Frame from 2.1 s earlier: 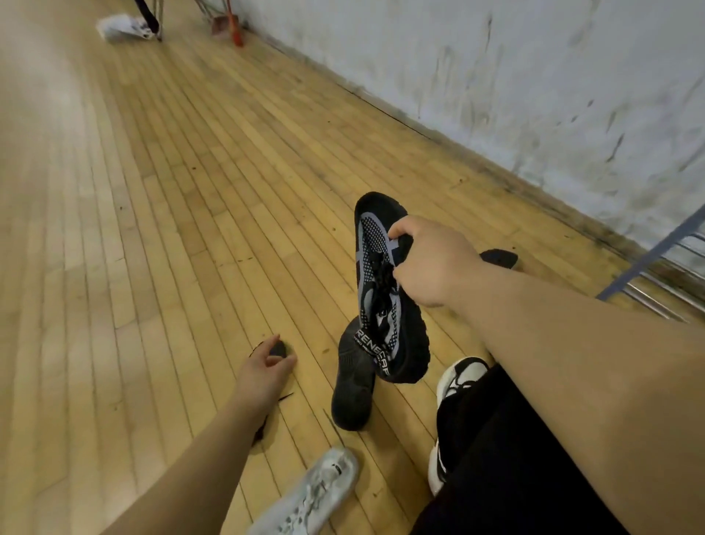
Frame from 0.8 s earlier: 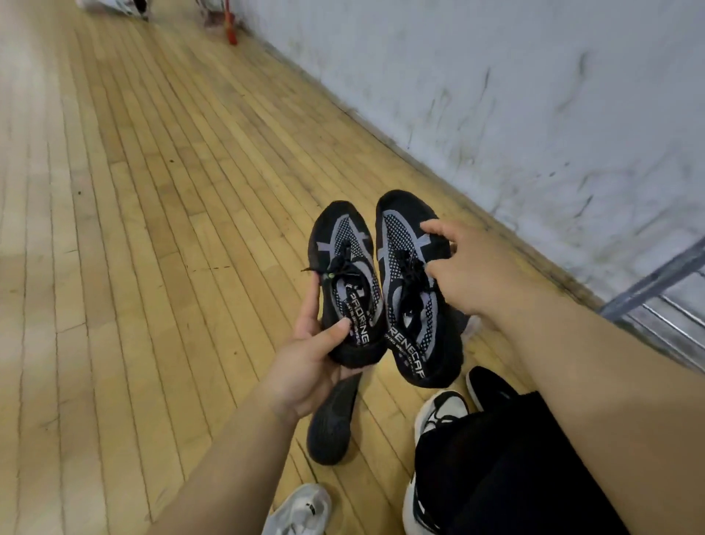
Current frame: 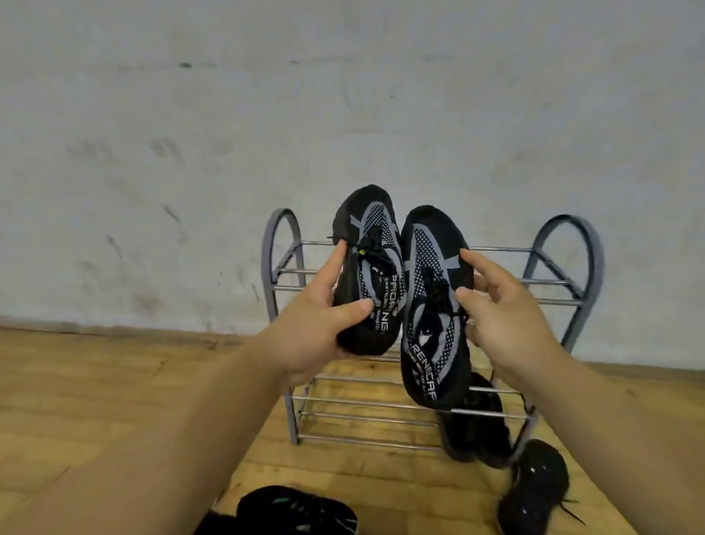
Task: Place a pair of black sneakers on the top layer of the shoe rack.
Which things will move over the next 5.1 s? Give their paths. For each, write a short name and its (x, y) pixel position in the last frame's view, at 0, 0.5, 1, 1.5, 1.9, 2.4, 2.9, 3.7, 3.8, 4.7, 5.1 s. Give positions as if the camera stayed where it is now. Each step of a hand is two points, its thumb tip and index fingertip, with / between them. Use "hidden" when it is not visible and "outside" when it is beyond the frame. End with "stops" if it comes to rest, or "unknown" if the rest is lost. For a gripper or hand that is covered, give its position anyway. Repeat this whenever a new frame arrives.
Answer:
black sneaker with grey mesh pattern: (434, 307) (496, 300) (498, 276) (482, 269) (472, 272) (481, 269) (528, 262) (535, 265) (535, 265) (534, 264) (542, 267)
black sneaker with grey mesh pattern: (369, 270) (419, 278) (431, 254) (420, 267) (416, 267) (416, 269) (418, 268) (444, 267) (453, 265) (495, 259) (498, 260)
left hand: (367, 307)/(345, 239) (417, 312)/(395, 258) (436, 265)/(415, 235) (430, 274)/(408, 253) (428, 287)/(403, 258) (425, 289)/(407, 267) (424, 289)/(405, 266) (463, 298)/(431, 266) (474, 299)/(444, 271) (514, 289)/(486, 257) (516, 298)/(488, 254)
right hand: (457, 289)/(456, 249) (521, 280)/(523, 253) (525, 258)/(525, 238) (508, 253)/(512, 240) (463, 267)/(477, 248) (487, 285)/(484, 254) (525, 290)/(537, 259) (536, 296)/(555, 261) (537, 296)/(556, 261) (544, 295)/(551, 261) (546, 308)/(557, 266)

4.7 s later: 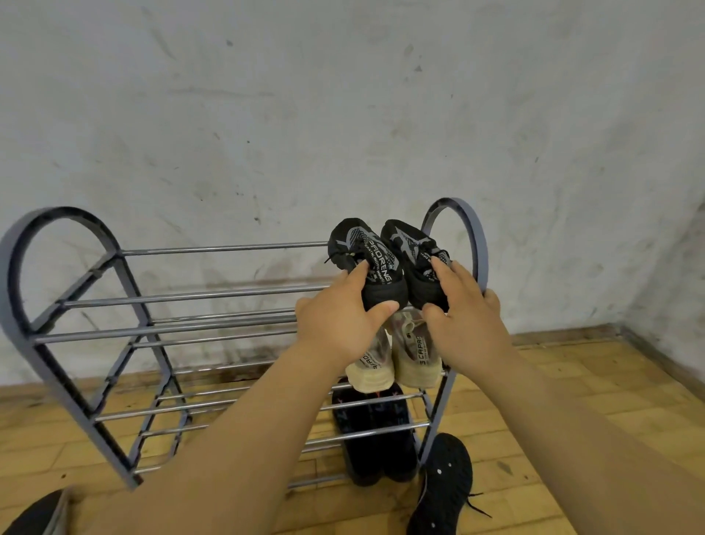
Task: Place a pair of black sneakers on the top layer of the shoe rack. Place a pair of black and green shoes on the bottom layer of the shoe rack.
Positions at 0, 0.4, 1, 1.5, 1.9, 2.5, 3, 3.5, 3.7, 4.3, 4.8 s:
black sneaker with grey mesh pattern: (416, 261) (422, 266) (426, 272) stops
black and green shoe: (442, 485) (442, 485) (442, 485) (441, 492) (459, 492) (497, 522) outside outside outside (677, 521) (225, 474)
left hand: (395, 297)/(362, 257) (396, 310)/(362, 255) (441, 515)/(418, 453) outside/(412, 502) (443, 530)/(429, 489) outside/(465, 532) outside/(564, 521) outside outside outside/(627, 463) outside/(144, 476)
right hand: (429, 301)/(434, 256) (430, 320)/(439, 265) (484, 489)/(481, 456) (456, 511)/(459, 483) (464, 493)/(479, 477) outside/(513, 517) outside outside outside outside/(692, 491) outside/(244, 442)

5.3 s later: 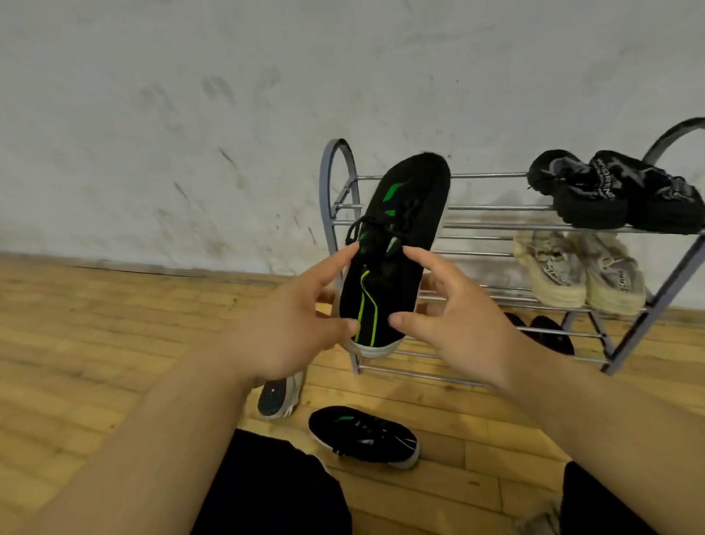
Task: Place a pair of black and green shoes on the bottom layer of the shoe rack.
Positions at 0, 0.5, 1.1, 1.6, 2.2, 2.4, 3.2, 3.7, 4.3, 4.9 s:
black and green shoe: (391, 254) (263, 372) (284, 372) (335, 364) (432, 363) (442, 361) (481, 348) (505, 351) (530, 334) (526, 331)
black and green shoe: (363, 436) (363, 436) (359, 441) (416, 406) (539, 354) (567, 338) (576, 336) (582, 339) stops
left hand: (357, 319)/(368, 236) (250, 405)/(262, 347) (276, 399)/(280, 355) (335, 391)/(335, 339) (436, 392)/(429, 333) (448, 385)/(440, 332) (486, 367)/(480, 324) (508, 379)/(505, 330) (538, 348)/(526, 320) (546, 367)/(518, 323)
right hand: (394, 320)/(401, 243) (369, 424)/(354, 381) (388, 461)/(374, 418) (437, 430)/(426, 408) (540, 382)/(553, 350) (550, 349)/(573, 329) (566, 357)/(555, 319) (577, 370)/(562, 333) (578, 377)/(569, 340) (566, 376)/(565, 326)

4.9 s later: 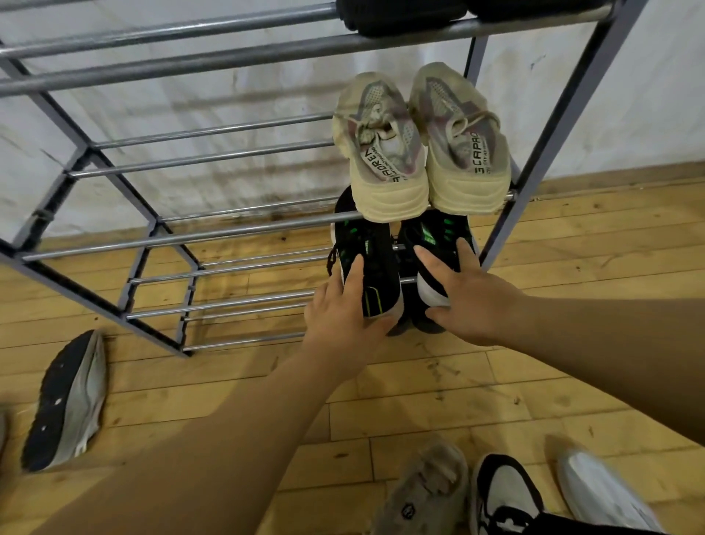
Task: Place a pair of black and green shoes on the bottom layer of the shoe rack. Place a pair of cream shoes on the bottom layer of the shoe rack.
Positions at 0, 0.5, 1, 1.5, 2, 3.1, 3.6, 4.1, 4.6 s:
black and green shoe: (367, 260) (364, 253) (363, 244) (375, 239) (375, 248) stops
black and green shoe: (438, 252) (434, 247) (437, 239) (442, 238) (436, 240) (435, 234) stops
cream shoe with lime stripe: (422, 492) (422, 492) (422, 492) (422, 492) (422, 492) (241, 418) outside outside outside
left hand: (395, 308)/(356, 250) (384, 306)/(378, 265) (387, 297)/(371, 254) (400, 286)/(383, 240) (383, 342)/(359, 291) (174, 399)/(198, 386) unknown
right hand: (425, 308)/(418, 240) (433, 301)/(415, 251) (431, 286)/(416, 235) (428, 283)/(418, 233) (431, 318)/(431, 277) (281, 445)/(250, 378) unknown

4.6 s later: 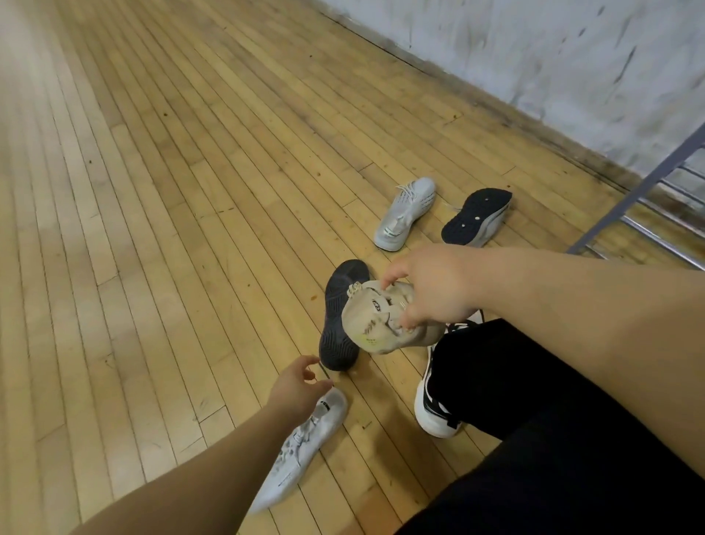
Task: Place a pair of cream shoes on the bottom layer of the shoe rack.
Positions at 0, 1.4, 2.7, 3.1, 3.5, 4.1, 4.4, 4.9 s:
cream shoe with lime stripe: (388, 315) (409, 271) hidden hidden hidden hidden hidden hidden
black shoe with red accents: (343, 315) (293, 311) hidden hidden hidden hidden hidden hidden
left hand: (332, 377)/(318, 354) (303, 339)/(294, 306) outside unknown
right hand: (398, 326)/(377, 281) (427, 285)/(410, 260) unknown

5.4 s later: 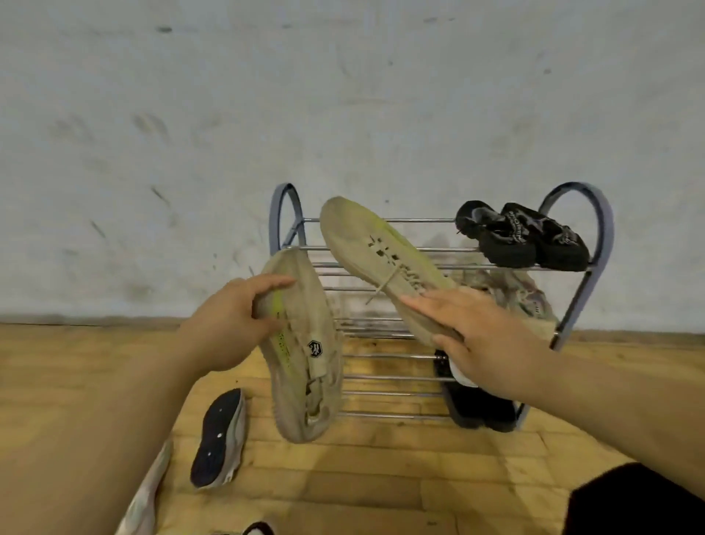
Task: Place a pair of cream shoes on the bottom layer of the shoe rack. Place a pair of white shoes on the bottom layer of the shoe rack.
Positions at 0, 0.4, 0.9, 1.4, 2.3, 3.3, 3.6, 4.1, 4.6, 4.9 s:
cream shoe with lime stripe: (300, 344) (254, 442) (312, 445) (322, 439) (341, 398) (341, 377) (331, 373) (327, 373) (325, 378) (325, 378)
cream shoe with lime stripe: (391, 268) (337, 418) (365, 398) (364, 375) (374, 377) (375, 380) (367, 376) (355, 378) stops
left hand: (281, 321)/(296, 280) (243, 415)/(261, 384) (301, 425)/(312, 403) (308, 425)/(316, 403) (332, 437)/(332, 403) (340, 416)/(332, 389) (334, 412)/(323, 388) (327, 413)/(318, 388) (267, 458)/(260, 427) (232, 466)/(214, 431)
right hand: (436, 337)/(404, 293) (391, 462)/(354, 438) (376, 432)/(371, 410) (360, 430)/(361, 407) (357, 417)/(358, 398) (372, 419)/(379, 390) (360, 411)/(370, 386) (347, 416)/(351, 391) (317, 459)/(315, 436) (271, 452)/(271, 429)

